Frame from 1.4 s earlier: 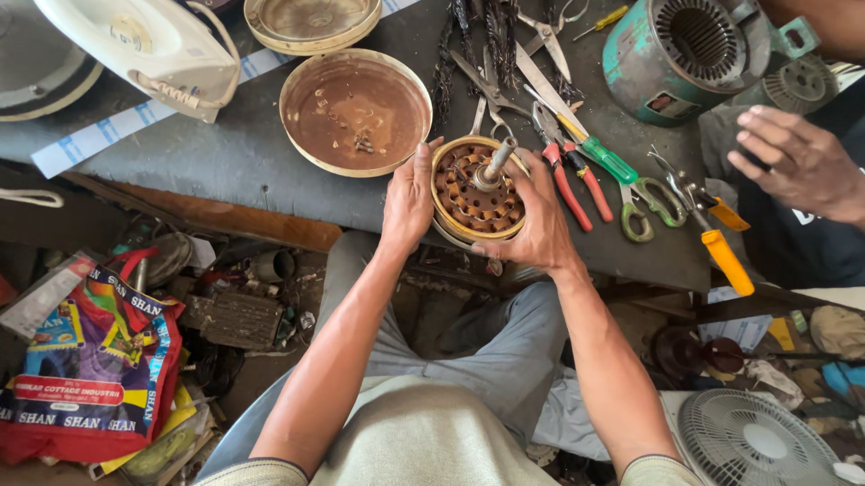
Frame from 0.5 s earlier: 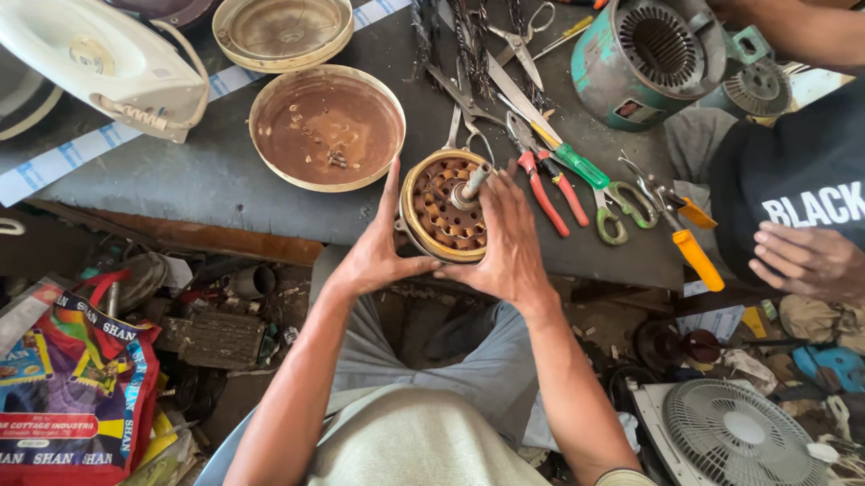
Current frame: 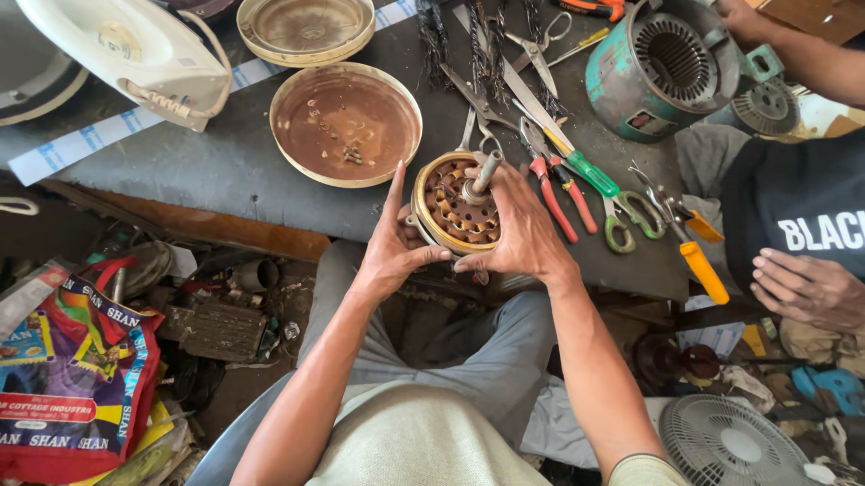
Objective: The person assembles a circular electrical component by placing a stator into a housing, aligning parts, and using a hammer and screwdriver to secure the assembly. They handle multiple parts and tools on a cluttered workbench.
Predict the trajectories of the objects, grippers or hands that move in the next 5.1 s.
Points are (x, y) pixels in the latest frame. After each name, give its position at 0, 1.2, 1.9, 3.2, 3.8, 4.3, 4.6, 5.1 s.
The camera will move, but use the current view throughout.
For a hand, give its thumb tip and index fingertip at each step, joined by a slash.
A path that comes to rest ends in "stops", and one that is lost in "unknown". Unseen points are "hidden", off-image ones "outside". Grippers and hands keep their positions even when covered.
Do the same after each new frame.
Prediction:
round stator assembly with shaft and gold rim: (462, 204) (470, 203) (467, 206) (472, 209) (482, 213) stops
wooden-handled hammer: hidden hidden hidden outside (659, 327) (564, 289) (531, 262) (538, 263)
left hand: (449, 253)/(395, 164) (441, 236)/(412, 170) (440, 237)/(409, 171) (444, 251)/(412, 180) (462, 275)/(428, 178) (464, 285)/(426, 182) (464, 279)/(424, 177) (463, 276)/(423, 176)
right hand: (452, 270)/(475, 171) (560, 197)/(581, 164) (559, 112)/(567, 85) outside (720, 381)/(772, 330) (555, 307)/(587, 255) (520, 278)/(515, 219) (530, 275)/(531, 227)

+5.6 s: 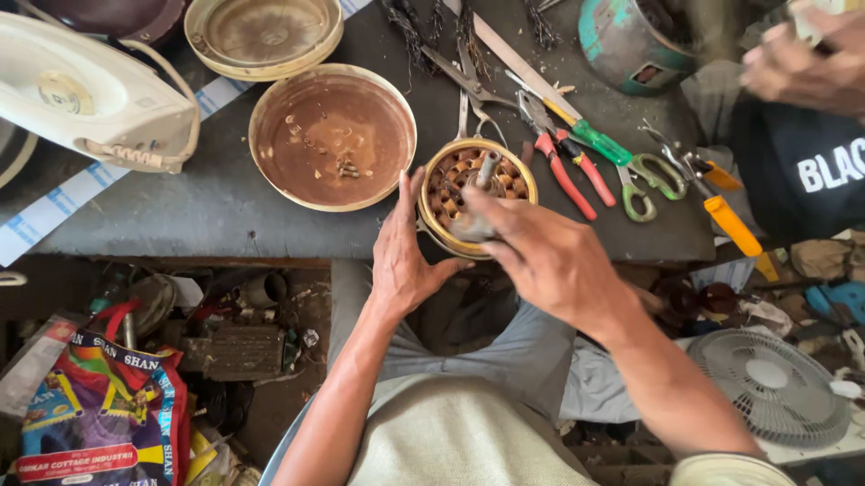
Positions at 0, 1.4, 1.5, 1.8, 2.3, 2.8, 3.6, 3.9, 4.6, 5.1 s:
wooden-handled hammer: (489, 232) (497, 96) (485, 107) (512, 87) (586, 144) (564, 154) (593, 209) (559, 239) (508, 208) (457, 177)
right hand: (491, 247)/(480, 188) (482, 105)/(478, 33) (480, 102)/(474, 31) (490, 91)/(501, 17) (577, 153)/(598, 78) (562, 164)/(579, 100) (579, 233)/(595, 174) (550, 257)/(562, 196) (500, 226)/(506, 159) (451, 190)/(439, 122)

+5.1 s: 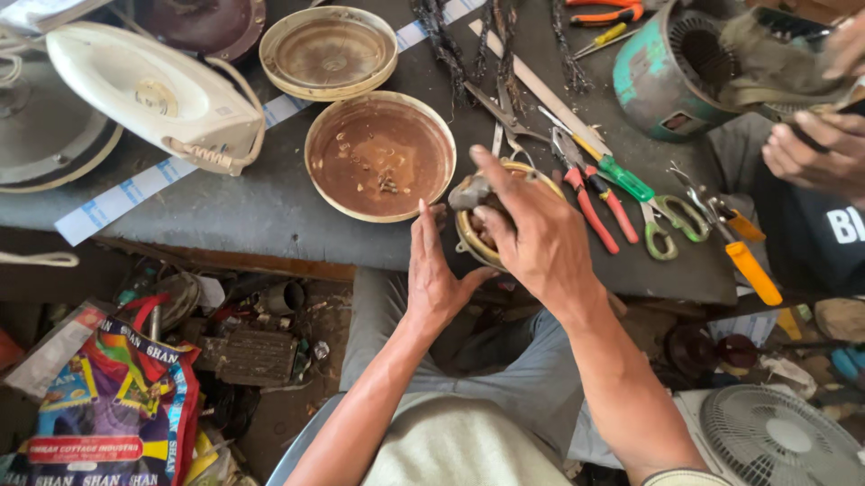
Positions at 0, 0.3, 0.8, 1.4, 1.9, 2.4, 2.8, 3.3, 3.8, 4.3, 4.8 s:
round stator assembly with shaft and gold rim: (503, 216) (504, 214) (514, 215) (521, 220) (520, 217) (523, 211) (532, 212) (536, 215) (533, 215) (525, 213) (528, 210)
wooden-handled hammer: (487, 198) (514, 214) (562, 260) (530, 154) (572, 144) (644, 185) (693, 208) (691, 198) stops
left hand: (493, 270)/(418, 199) (491, 271)/(421, 196) (491, 270)/(423, 193) (493, 271)/(425, 195) (491, 271)/(426, 193) (507, 278)/(447, 191) (522, 270)/(464, 165) (517, 273)/(470, 162) (516, 274)/(463, 163) (472, 264)/(442, 195) (387, 158)/(370, 101)
right hand: (479, 211)/(474, 150) (507, 223)/(512, 161) (550, 268)/(559, 212) (525, 154)/(524, 97) (553, 146)/(568, 86) (622, 198)/(643, 143) (594, 188)/(583, 170) (591, 239)/(603, 197) (526, 270)/(576, 202) (525, 265)/(576, 196) (526, 262)/(577, 193)

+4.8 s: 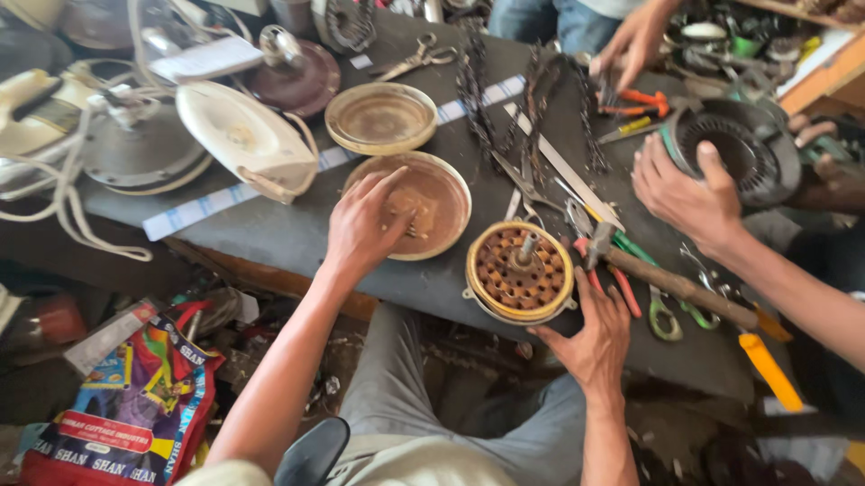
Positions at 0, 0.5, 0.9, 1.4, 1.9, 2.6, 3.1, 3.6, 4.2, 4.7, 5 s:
left hand: (408, 213)/(401, 166) (385, 147)/(394, 133) (392, 151)/(390, 133) (372, 131)/(385, 116) (379, 123)/(356, 94) (368, 111)/(328, 78) (368, 113)/(333, 81) (369, 117)/(335, 85) (366, 118)/(334, 85) (221, 54)/(165, 29) (247, 39)/(173, 4)
right hand: (527, 327)/(580, 268) (531, 317)/(579, 258) (529, 315)/(576, 254) (536, 316)/(581, 254) (538, 313)/(583, 252) (546, 319)/(587, 256) stops

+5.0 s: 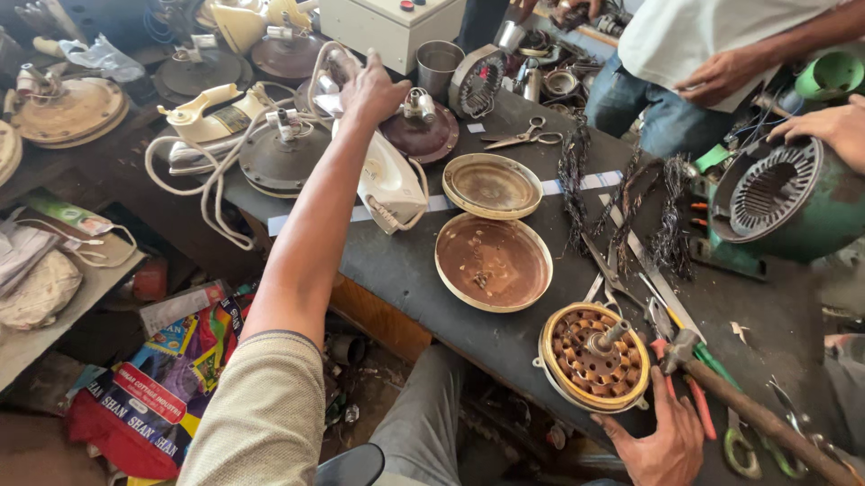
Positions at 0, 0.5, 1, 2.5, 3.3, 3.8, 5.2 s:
cream round motor cover with holes: (492, 185) (492, 185) (498, 180) (613, 321) (608, 326) (610, 332) (593, 345)
left hand: (409, 85)/(365, 46) (539, 263)/(554, 207) (497, 210)/(506, 200) (564, 296)/(576, 284) (559, 303)/(569, 294) (562, 308)/(573, 298) (565, 339)/(545, 307)
right hand: (596, 412)/(656, 367) (588, 415)/(659, 374) (586, 417)/(660, 376) (629, 416)/(694, 384) (674, 386)/(699, 357) (678, 391)/(700, 360) (648, 389)/(673, 358)

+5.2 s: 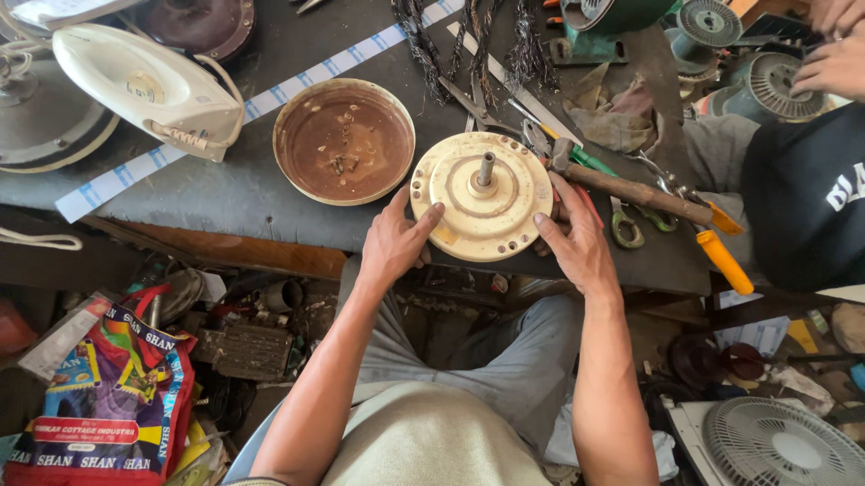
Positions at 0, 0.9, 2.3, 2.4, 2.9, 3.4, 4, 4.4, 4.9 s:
wooden-handled hammer: (624, 189) (624, 189) (551, 189) (555, 178) (519, 203) (561, 185) (515, 208) (590, 184) (593, 201)
right hand: (535, 216)/(551, 175) (543, 209)/(553, 178) (564, 222)/(557, 158) (573, 226)/(570, 160) (542, 254)/(529, 186) (574, 231)/(576, 168) (530, 250)/(521, 190) (603, 231)/(611, 174) (517, 248)/(529, 189)

